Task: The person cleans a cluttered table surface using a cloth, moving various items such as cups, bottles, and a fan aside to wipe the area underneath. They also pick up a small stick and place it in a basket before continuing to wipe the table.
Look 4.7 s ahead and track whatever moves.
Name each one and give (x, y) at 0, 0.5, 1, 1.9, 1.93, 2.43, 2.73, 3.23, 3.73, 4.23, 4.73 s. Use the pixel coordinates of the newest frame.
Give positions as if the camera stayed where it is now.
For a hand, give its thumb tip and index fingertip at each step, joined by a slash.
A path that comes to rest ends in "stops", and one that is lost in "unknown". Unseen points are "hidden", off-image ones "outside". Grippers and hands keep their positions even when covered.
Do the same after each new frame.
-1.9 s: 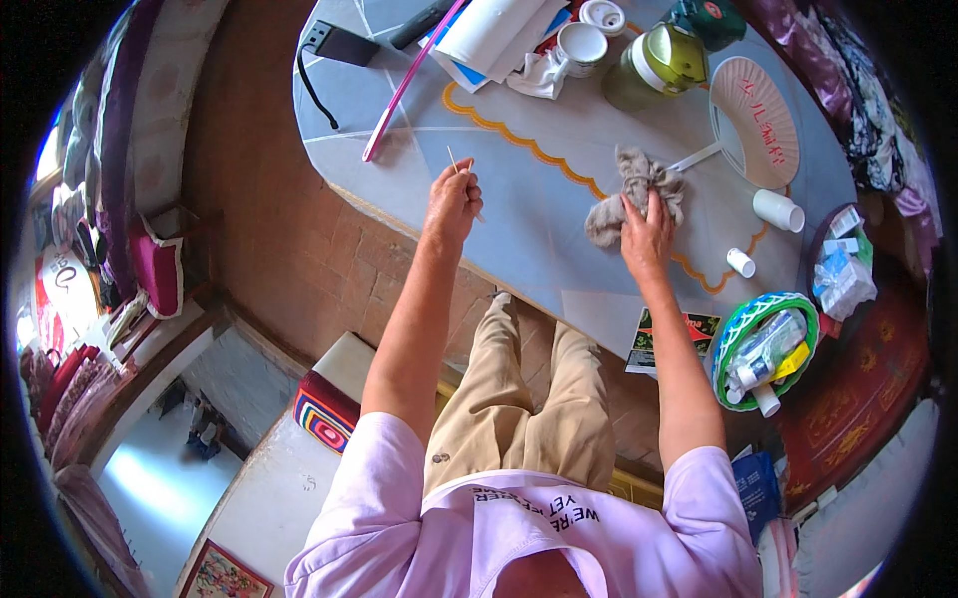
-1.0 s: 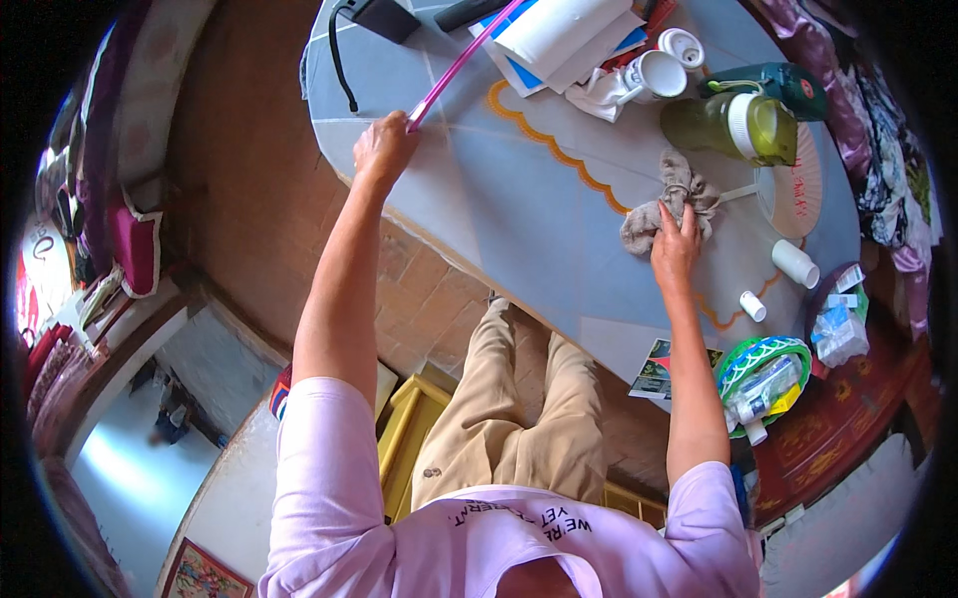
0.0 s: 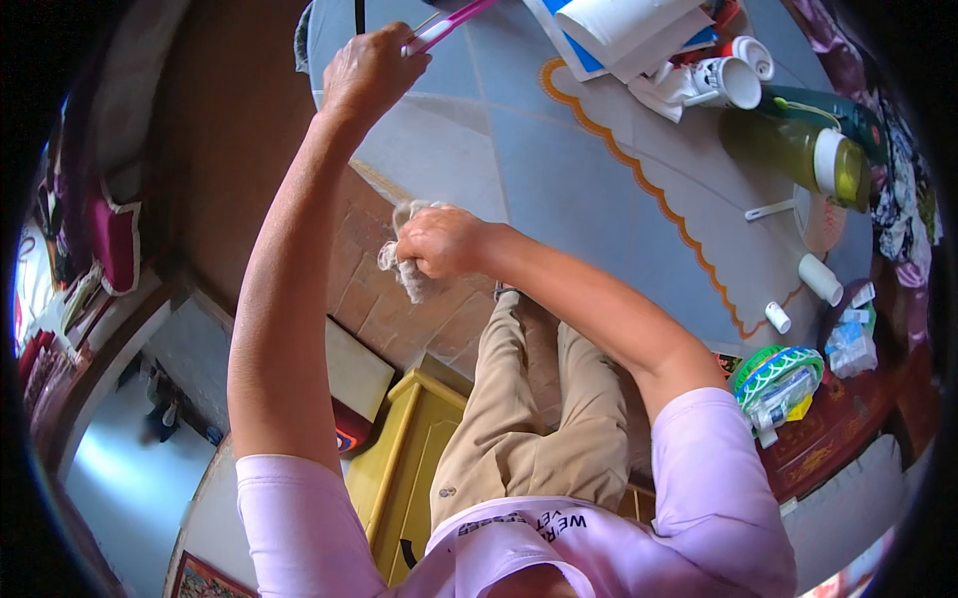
grey cleaning cloth: (412, 248) (547, 220) (649, 162) (525, 209) (521, 218) (502, 170) (510, 300) (680, 274) (674, 265) (636, 261) (658, 341)
pink-handled fly swatter: (461, 16) (516, 51) (504, 68) stops
bunch of toothpicks and cotton swabs: (424, 25) (478, 73) (439, 134) (434, 258) (433, 256) (427, 287) (423, 272) (536, 193) (598, 189) stops
left hand: (426, 54)/(408, 41) (485, 95)/(459, 84) (453, 137)/(446, 144) (451, 257)/(455, 265) (449, 257)/(453, 264) (444, 283)/(447, 287) (445, 269)/(450, 274) (536, 182)/(547, 194) (548, 155)/(541, 162) (510, 190)/(508, 186) (495, 309)/(493, 305)
right hand: (423, 241)/(412, 244) (575, 258)/(564, 248) (649, 198)/(640, 179) (548, 234)/(537, 230) (546, 245)/(535, 241) (522, 216)/(511, 208) (523, 321)/(509, 316) (682, 299)/(687, 276) (677, 288)/(688, 262) (636, 287)/(645, 271) (655, 372)/(663, 350)

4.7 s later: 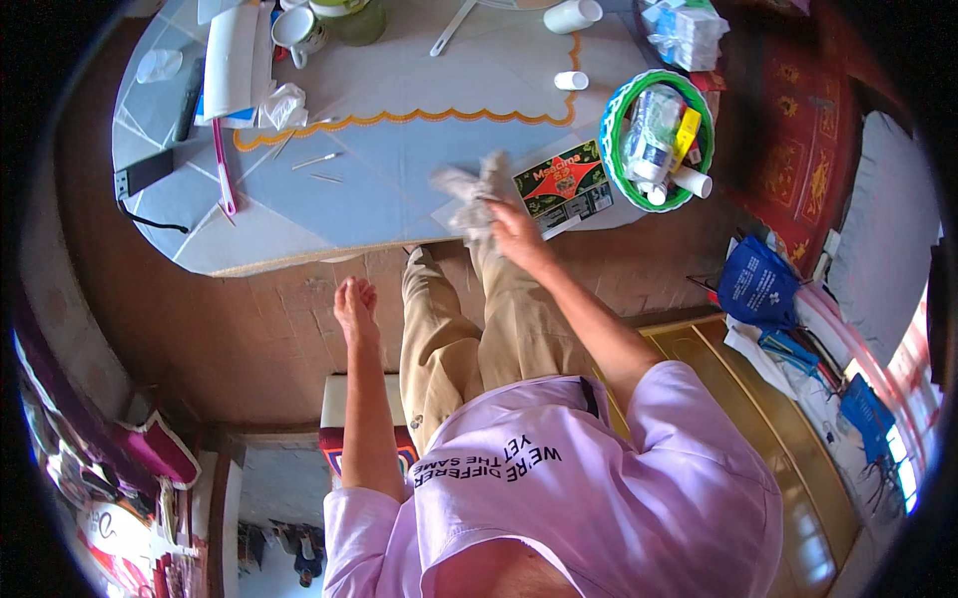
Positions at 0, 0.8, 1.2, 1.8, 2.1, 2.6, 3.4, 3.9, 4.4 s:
grey cleaning cloth: (476, 197) (466, 130) (572, 172) (478, 213) (577, 284) (592, 312) (638, 338) (668, 327) (700, 309)
green and red printed card: (563, 188) (434, 115) stops
left hand: (350, 279)/(354, 276) (347, 323)/(349, 319) (355, 333)/(357, 330) (344, 322)/(346, 318) (334, 306)/(337, 307) (362, 274)/(361, 273) (579, 225)/(571, 219) (645, 204)/(639, 201) (673, 218)/(666, 214)
right hand: (500, 220)/(488, 199) (480, 148)/(477, 136) (560, 187)/(560, 171) (495, 237)/(489, 224) (581, 285)/(585, 276) (608, 309)/(605, 309) (654, 337)/(644, 336) (677, 330)/(668, 329) (712, 303)/(705, 305)

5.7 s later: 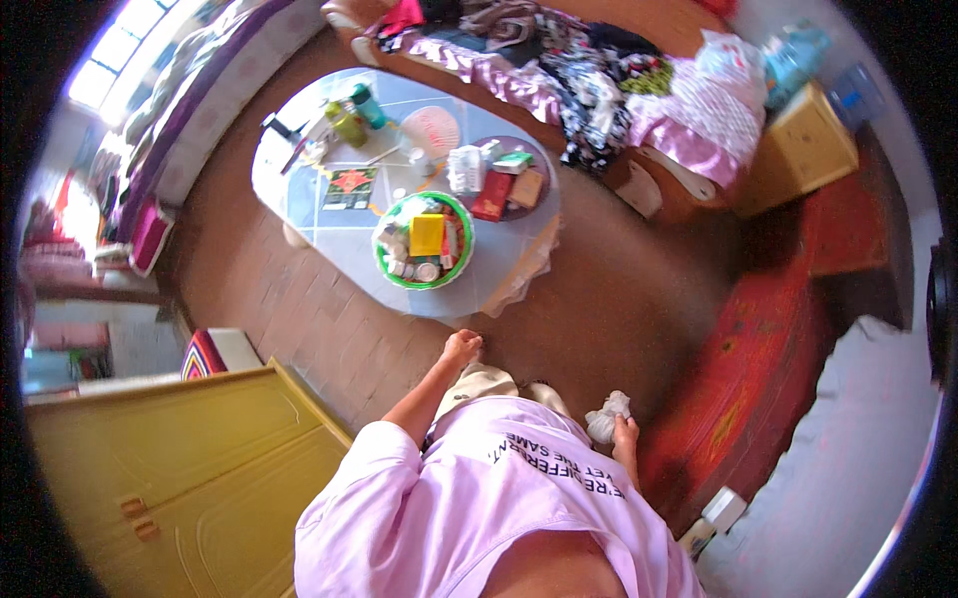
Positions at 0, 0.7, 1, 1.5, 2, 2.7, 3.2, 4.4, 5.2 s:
grey cleaning cloth: (608, 417) (603, 363) (590, 348) (593, 350) (589, 352) (591, 356) (593, 357) (596, 365) (592, 382)
left hand: (479, 338)/(478, 338) (451, 336)/(450, 337) (443, 334)/(444, 335) (440, 329)/(440, 330) (442, 328)/(442, 328) (447, 326)/(447, 328) (450, 323)/(449, 324) (454, 327)/(454, 329) (462, 330)/(460, 330)
right hand: (619, 414)/(619, 420) (607, 369)/(609, 369) (595, 352)/(595, 353) (597, 354)/(599, 358) (596, 358)/(597, 359) (598, 363)/(600, 363) (598, 364)/(599, 365) (599, 372)/(601, 374) (597, 385)/(603, 392)

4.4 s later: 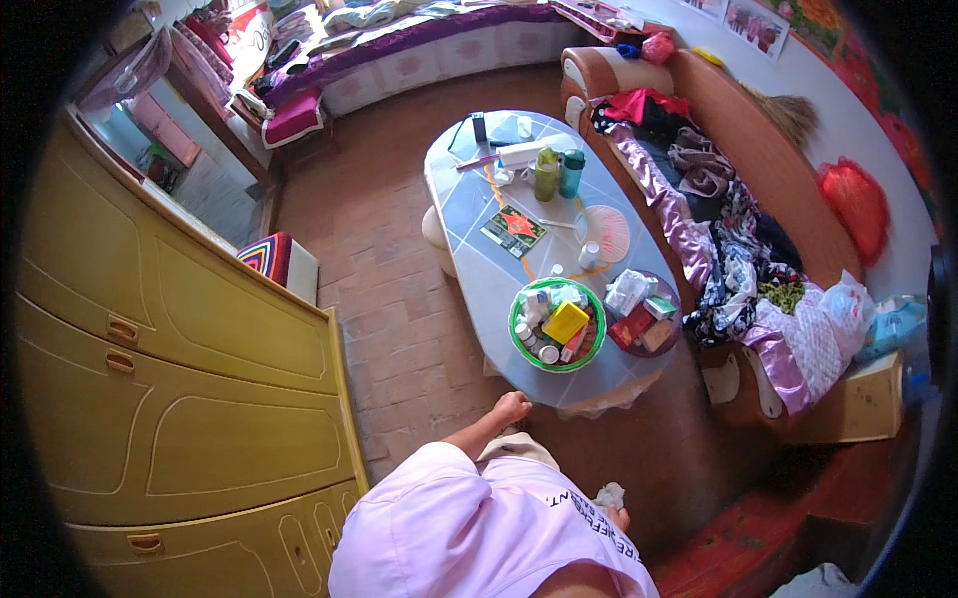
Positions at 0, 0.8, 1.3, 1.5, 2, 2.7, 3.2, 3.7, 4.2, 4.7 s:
grey cleaning cloth: (609, 498) (601, 510) (594, 526) (591, 535) (606, 560) outside outside outside (769, 548) outside
left hand: (527, 406)/(523, 406) (533, 412)/(529, 411) (537, 422)/(533, 419) (545, 427)/(542, 427) (561, 431)/(561, 433) (657, 434)/(655, 438) (678, 468)/(677, 468) (683, 501)/(679, 500) (669, 480)/(666, 483) (683, 463)/(681, 463)
right hand: (609, 505)/(608, 507) (605, 515)/(604, 523) (603, 530)/(599, 531) (600, 539)/(596, 541) (616, 568)/(609, 564) outside outside (741, 596)/outside (757, 546)/(767, 543) outside

